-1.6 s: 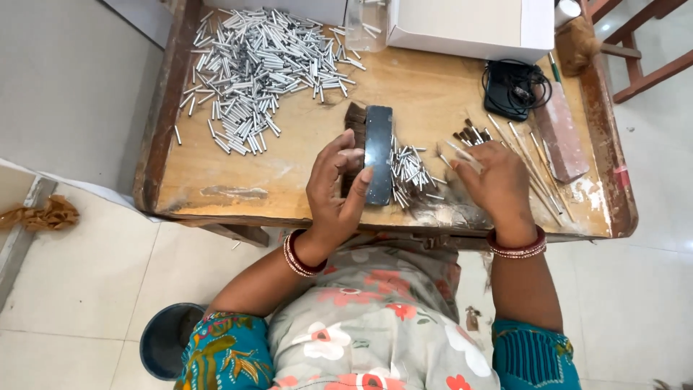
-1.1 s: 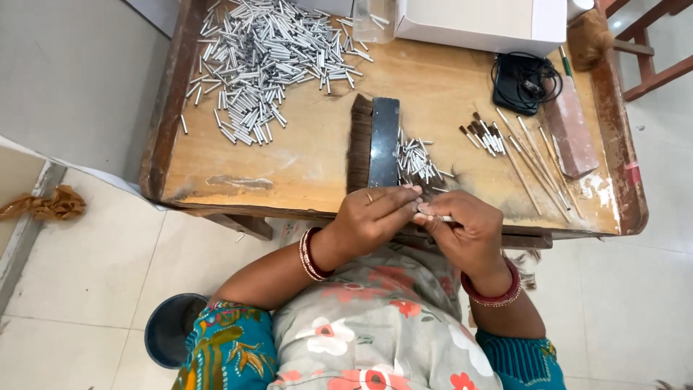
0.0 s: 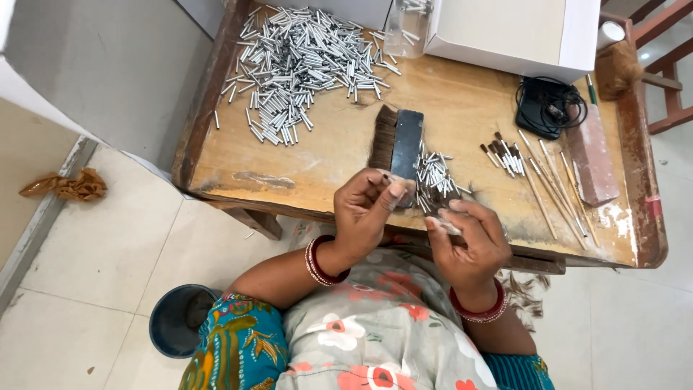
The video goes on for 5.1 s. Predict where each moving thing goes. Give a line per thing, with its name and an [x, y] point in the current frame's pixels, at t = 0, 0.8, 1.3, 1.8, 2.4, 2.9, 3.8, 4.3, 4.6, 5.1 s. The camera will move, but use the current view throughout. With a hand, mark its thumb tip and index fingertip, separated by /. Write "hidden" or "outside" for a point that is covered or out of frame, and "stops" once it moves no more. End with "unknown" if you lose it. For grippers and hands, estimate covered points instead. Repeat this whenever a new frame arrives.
thin pale poking stick: [447, 226] [470, 251] [463, 250] [458, 141] hidden hidden [467, 251] [477, 254] [488, 156] [482, 172]
small silver ferrule: hidden hidden hidden hidden hidden [428, 199] [431, 225] [442, 219] hidden hidden
left hand: [399, 190]/[403, 188] [411, 210]/[419, 211] [430, 224]/[437, 214] [402, 162]/[398, 142] [409, 182]/[412, 177] [412, 188]/[414, 190] [419, 215]/[425, 216] [438, 227]/[438, 227] [406, 168]/[397, 146] [420, 177]/[422, 166]
right hand: [435, 214]/[446, 210] [438, 235]/[444, 229] [438, 231]/[442, 222] [460, 152]/[461, 149] [445, 216]/[448, 193] [443, 207]/[450, 201] [438, 236]/[445, 229] [443, 236]/[445, 231] [478, 162]/[485, 159] [457, 171]/[477, 160]

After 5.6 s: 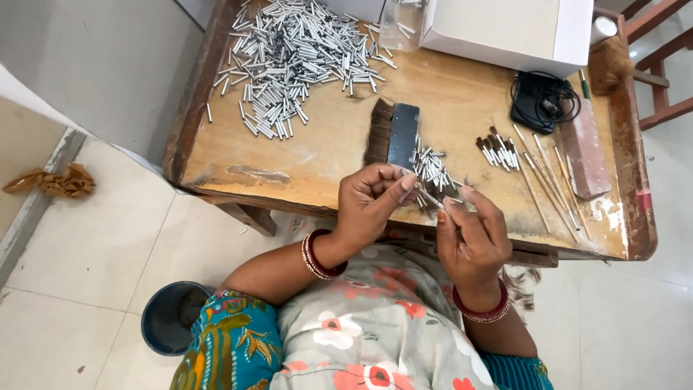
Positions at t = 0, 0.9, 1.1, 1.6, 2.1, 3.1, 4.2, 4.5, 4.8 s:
thin pale poking stick: [477, 195] [467, 244] [467, 247] [451, 272] [476, 158] [441, 146] hidden hidden [447, 223]
small silver ferrule: [429, 198] [434, 217] [432, 219] [435, 217] hidden hidden hidden hidden hidden
small silver ferrule: hidden hidden hidden hidden hidden hidden [430, 198] [429, 198] [403, 179]
left hand: [405, 181]/[410, 177] [424, 215]/[428, 212] [423, 210]/[425, 212] [433, 223]/[435, 220] [395, 156]/[395, 140] [397, 161]/[395, 154] [406, 177]/[413, 172] [413, 183]/[417, 186] [410, 188]/[412, 190]
right hand: [443, 209]/[450, 200] [440, 228]/[444, 221] [438, 232]/[444, 225] [433, 241]/[439, 238] [469, 160]/[473, 153] [448, 157]/[451, 151] [442, 208]/[450, 200] [440, 206]/[446, 200] [434, 217]/[447, 205]

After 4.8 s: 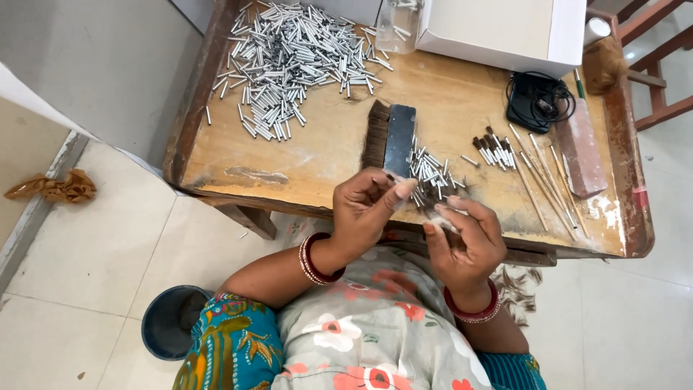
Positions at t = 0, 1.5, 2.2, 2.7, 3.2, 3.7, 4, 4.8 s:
thin pale poking stick: [442, 223] [450, 156] [455, 216] [458, 224] [460, 232] [463, 240] [464, 245] [522, 127]
small silver ferrule: hidden hidden hidden [423, 196] [418, 195] [427, 213] [429, 214] hidden
left hand: [404, 189]/[407, 191] [390, 156]/[385, 140] [428, 213]/[432, 202] [402, 181]/[407, 179] [403, 184]/[403, 187] [415, 207]/[418, 206] [411, 201]/[417, 201] [386, 151]/[381, 133]
right hand: [429, 218]/[442, 206] [447, 160]/[449, 158] [437, 216]/[446, 201] [434, 206]/[441, 198] [428, 207]/[438, 199] [436, 221]/[441, 215] [439, 226]/[443, 219] [510, 139]/[522, 134]

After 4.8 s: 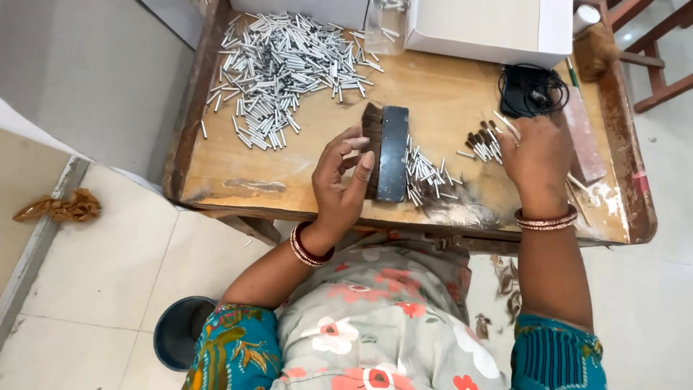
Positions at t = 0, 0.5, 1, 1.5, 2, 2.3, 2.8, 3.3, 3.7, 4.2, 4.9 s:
thin pale poking stick: [508, 125] [427, 149] [428, 157] [442, 223] [473, 242] [463, 239] [448, 244] [437, 266] [476, 154] [437, 186] [473, 245]
small silver ferrule: hidden hidden hidden hidden [408, 196] [404, 196] [410, 221] [414, 211] hidden hidden hidden
left hand: [371, 160]/[365, 143] [367, 163]/[366, 152] [371, 168]/[370, 156] [398, 188]/[402, 184] [390, 185]/[390, 187] [388, 187]/[389, 189] [396, 210]/[401, 209] [411, 220]/[413, 221] [376, 167]/[372, 150] [399, 182]/[402, 175] [392, 190]/[395, 191]
right hand: [497, 138]/[508, 132] [426, 158]/[432, 155] [433, 165]/[438, 157] [413, 207]/[434, 171] [418, 203]/[423, 198] [415, 205]/[424, 198] [419, 229]/[426, 221] [418, 239]/[422, 233] [467, 160]/[478, 153] [430, 180]/[446, 169] [417, 204]/[421, 200]

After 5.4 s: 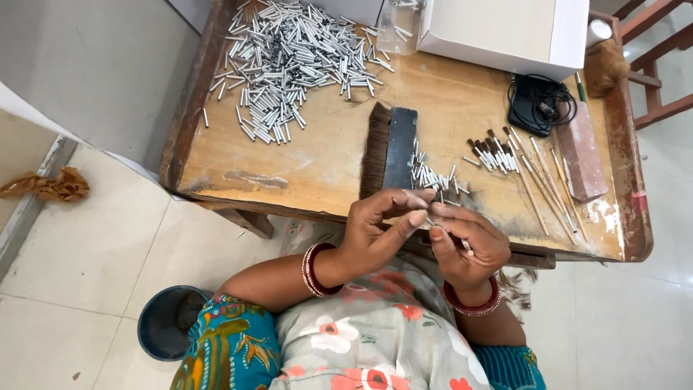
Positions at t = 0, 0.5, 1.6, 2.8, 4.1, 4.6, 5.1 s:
thin pale poking stick: [465, 245] [470, 249] [492, 144] hidden [463, 245] [464, 247] [504, 206]
small silver ferrule: [428, 219] [435, 221] [477, 141] [446, 144] stops
small silver ferrule: hidden hidden hidden hidden [427, 219] [430, 216] [484, 180]
left hand: [419, 216]/[420, 213] [419, 215]/[426, 209] [393, 158]/[392, 149] [405, 187]/[409, 182] [415, 215]/[419, 211] [419, 220]/[421, 214] [417, 196]/[416, 178]
right hand: [435, 225]/[441, 218] [438, 231]/[445, 223] [478, 149]/[484, 143] [439, 215]/[448, 192] [434, 229]/[438, 221] [432, 232]/[440, 227] [484, 193]/[489, 189]

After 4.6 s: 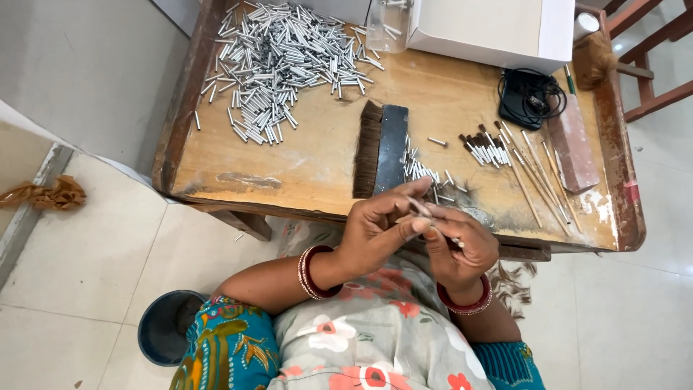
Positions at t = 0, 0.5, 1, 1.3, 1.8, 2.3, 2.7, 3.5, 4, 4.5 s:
thin pale poking stick: [457, 242] [497, 200] [489, 171] [466, 182] [480, 165] [467, 218] [464, 227] [456, 245] [441, 262] [477, 163]
small silver ferrule: [423, 211] [476, 174] hidden hidden hidden hidden hidden hidden hidden hidden
small silver ferrule: hidden hidden hidden hidden hidden hidden [422, 197] [421, 215] [425, 216] hidden
left hand: [412, 215]/[414, 210] [410, 192]/[408, 174] [393, 172]/[390, 162] [393, 175]/[391, 166] [396, 175]/[394, 165] [426, 207]/[425, 198] [401, 181]/[405, 179] [411, 212]/[416, 207] [421, 220]/[420, 221] [382, 163]/[380, 145]
right hand: [425, 227]/[433, 222] [477, 188]/[482, 183] [483, 183]/[489, 172] [460, 182]/[461, 176] [466, 168]/[477, 161] [433, 220]/[450, 194] [433, 205]/[440, 199] [429, 226]/[435, 219] [425, 228]/[433, 223] [467, 168]/[475, 161]

